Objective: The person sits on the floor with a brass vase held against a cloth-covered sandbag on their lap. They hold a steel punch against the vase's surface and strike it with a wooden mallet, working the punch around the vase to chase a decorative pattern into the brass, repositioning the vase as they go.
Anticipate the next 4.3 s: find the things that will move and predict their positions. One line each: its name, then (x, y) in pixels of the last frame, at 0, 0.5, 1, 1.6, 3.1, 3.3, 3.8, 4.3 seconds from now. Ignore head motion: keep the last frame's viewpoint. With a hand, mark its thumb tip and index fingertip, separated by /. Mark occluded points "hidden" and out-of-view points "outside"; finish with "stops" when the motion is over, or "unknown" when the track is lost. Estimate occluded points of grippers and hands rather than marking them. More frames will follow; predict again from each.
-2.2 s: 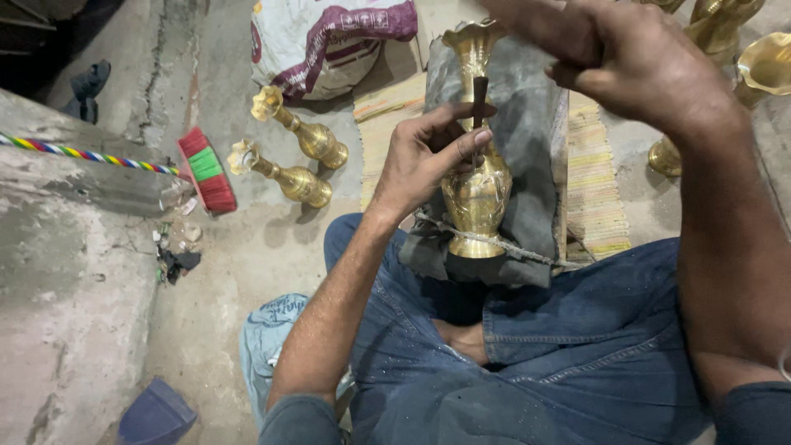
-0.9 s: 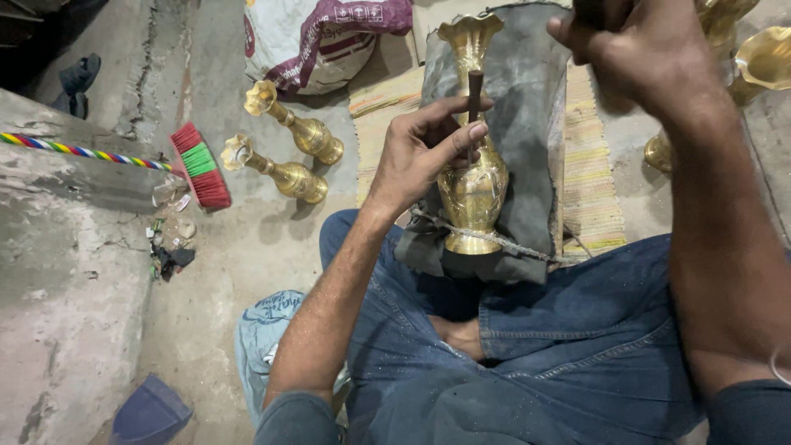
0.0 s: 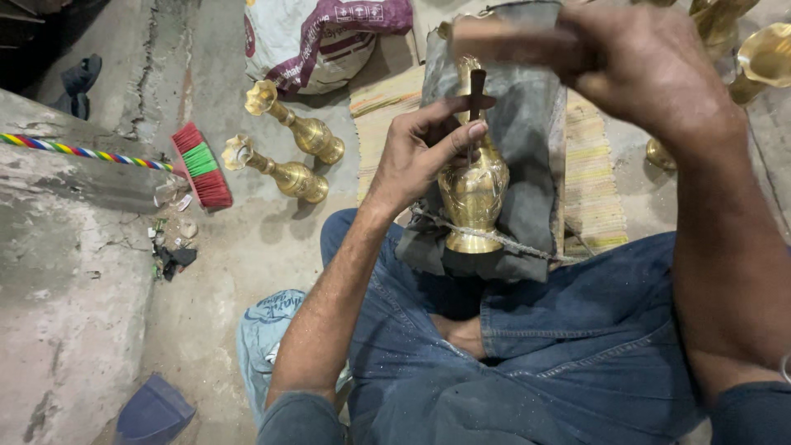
engraved brass vase: (473, 150) (473, 150) (473, 150) (468, 149) (507, 145) stops
steel punch: (475, 108) (476, 107) (468, 110) (402, 163) (504, 123) (513, 128) stops
wooden mallet stick: (559, 49) (570, 32) (555, 62) (492, 134) (594, 40) (603, 50) (596, 59) (593, 71)
left hand: (480, 132)/(487, 101) (477, 133)/(484, 102) (472, 134)/(478, 106) (418, 174)/(411, 153) (513, 150)/(508, 118) (516, 154)/(509, 124) (519, 159)/(513, 123) (512, 155)/(506, 126)
right hand: (562, 70)/(574, 39) (548, 80)/(564, 50) (562, 86)/(565, 50) (473, 181)/(500, 116) (573, 70)/(591, 20) (607, 63)/(612, 16) (592, 74)/(608, 47) (592, 85)/(611, 52)

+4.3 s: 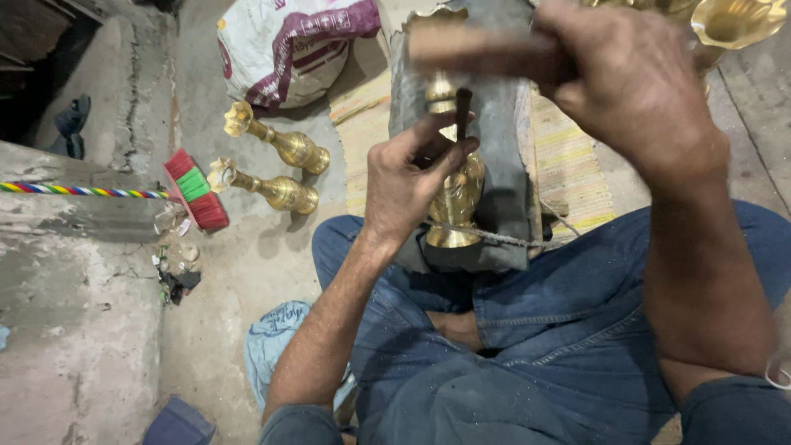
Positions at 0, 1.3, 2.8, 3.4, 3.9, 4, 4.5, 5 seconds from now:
wooden mallet stick: (534, 57) (533, 39) (529, 57) (524, 68) (529, 41) (524, 71) (527, 65) (539, 39)
left hand: (468, 149)/(459, 121) (465, 144)/(454, 116) (462, 144)/(452, 116) (464, 147)/(454, 124) (463, 149)/(452, 120) (464, 147)/(451, 134) (463, 146)/(452, 137) (455, 144)/(451, 114)
right hand: (536, 71)/(547, 37) (533, 73)/(533, 38) (532, 72)/(537, 46) (536, 80)/(532, 46) (527, 74)/(544, 60) (541, 85)/(537, 58) (541, 75)/(545, 53) (523, 71)/(541, 50)

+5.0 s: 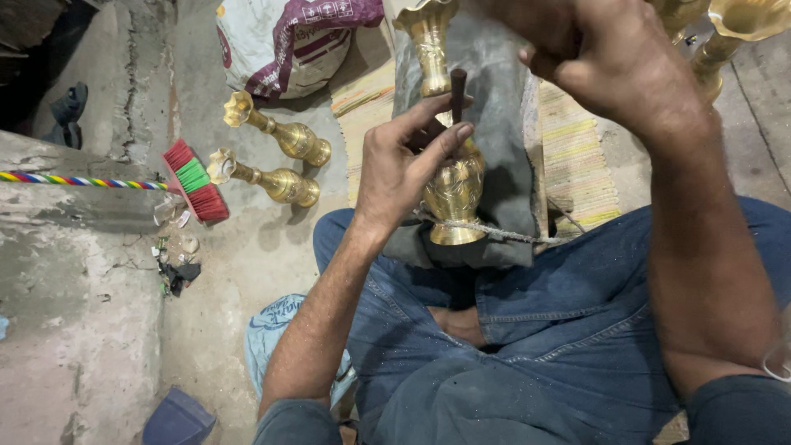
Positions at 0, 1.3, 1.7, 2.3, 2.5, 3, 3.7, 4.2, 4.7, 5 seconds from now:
wooden mallet stick: (550, 25) (544, 27) (548, 31) (536, 57) (535, 58) (537, 29) (553, 26) (532, 63) (535, 57) (544, 31)
right hand: (533, 58)/(552, 36) (542, 62)/(551, 30) (534, 64)/(542, 34) (556, 75)/(558, 48) (553, 75)/(550, 42) (549, 60)/(550, 35) (530, 64)/(548, 35) (552, 82)/(551, 54) (553, 71)/(548, 38) (529, 75)/(551, 48)

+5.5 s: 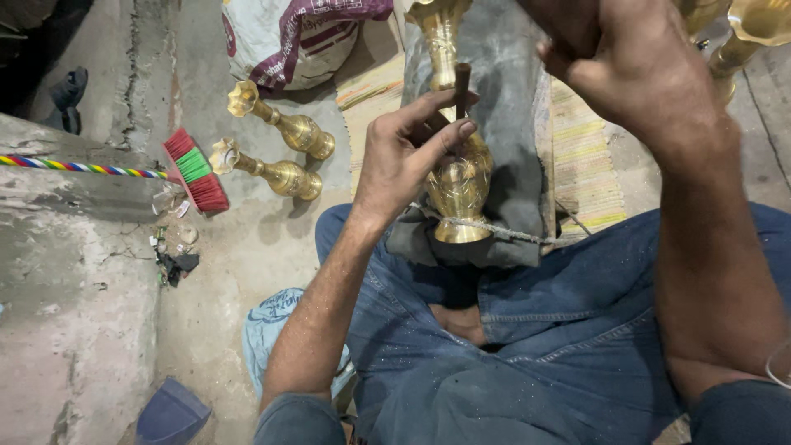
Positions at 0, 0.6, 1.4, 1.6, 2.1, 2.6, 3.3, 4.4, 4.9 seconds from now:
steel punch: (461, 105) (461, 113) (459, 110) (458, 111) (455, 106) (445, 107) (441, 102) stops
wooden mallet stick: (572, 25) (564, 29) (551, 55) (549, 60) (548, 51) (508, 33) outside (520, 14) outside
left hand: (467, 130)/(468, 95) (467, 138)/(464, 107) (465, 135)/(462, 111) (468, 136)/(462, 107) (462, 134)/(460, 99) (454, 132)/(445, 103) (453, 127)/(448, 88) (452, 131)/(448, 96) (450, 129)/(447, 98)
right hand: (548, 55)/(575, 28) (545, 66)/(566, 42) (573, 73)/(571, 35) (577, 78)/(577, 50) (562, 65)/(565, 36) (534, 45)/(519, 13) (522, 12)/(544, 16) (535, 35)/outside (524, 45)/(543, 16)

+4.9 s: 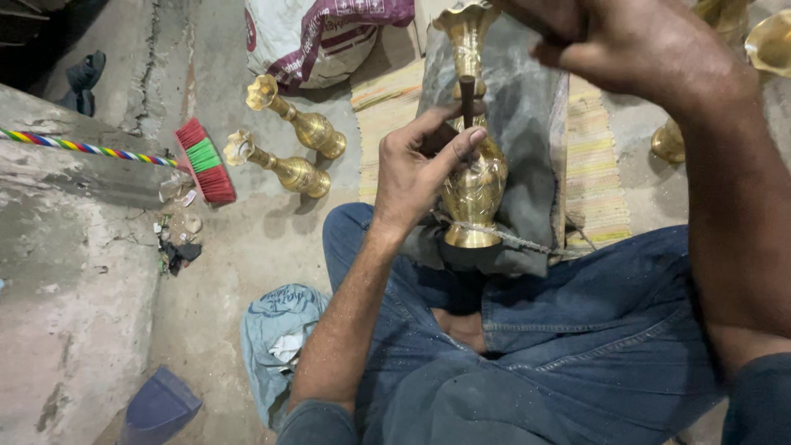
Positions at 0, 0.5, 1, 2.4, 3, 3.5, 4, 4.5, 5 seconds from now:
engraved brass vase: (472, 142) (472, 142) (472, 142) (472, 142) (472, 142) (474, 143) (498, 142) (489, 138) (489, 138)
steel punch: (467, 112) (467, 113) (465, 112) (454, 116) (453, 117) (394, 109) (456, 67) (451, 125) (489, 132)
wooden mallet stick: (556, 17) (548, 51) (545, 38) (549, 51) (544, 56) (494, 125) (535, 126) (571, 23) (554, 43)
left hand: (476, 138)/(474, 109) (475, 138)/(471, 112) (471, 138)/(470, 104) (466, 137)/(460, 111) (466, 139)/(459, 121) (406, 111)/(405, 92) (466, 80)/(469, 59) (469, 138)/(461, 114) (498, 147)/(478, 122)
right hand: (549, 64)/(569, 37) (560, 72)/(558, 37) (553, 57)/(548, 22) (559, 67)/(558, 40) (548, 72)/(554, 41) (475, 176)/(489, 102) (507, 177)/(519, 98) (540, 78)/outside (558, 52)/(558, 15)

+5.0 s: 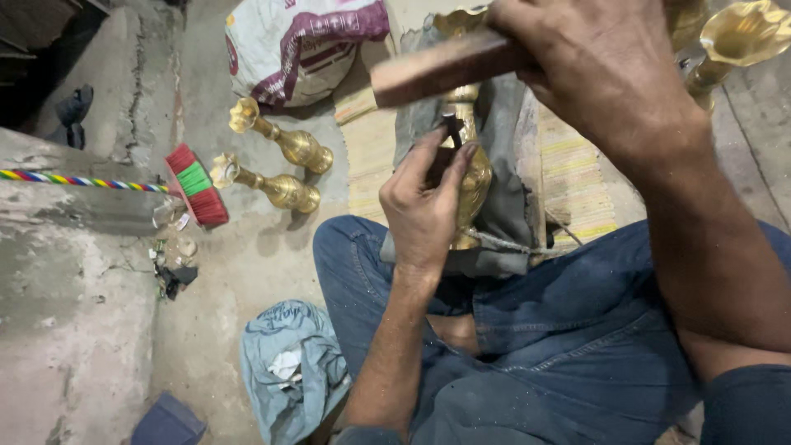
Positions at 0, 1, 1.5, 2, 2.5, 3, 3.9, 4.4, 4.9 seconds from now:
wooden mallet stick: (509, 49) (534, 49) (538, 44) (549, 37) (556, 53) (562, 55) (557, 60) (562, 58) (551, 63)
right hand: (515, 57)/(510, 23) (535, 57)/(542, 14) (526, 71)/(524, 21) (556, 58)/(551, 32) (554, 62)/(546, 24) (547, 62)/(550, 21) (545, 72)/(551, 45) (546, 68)/(551, 38) (527, 66)/(536, 39)

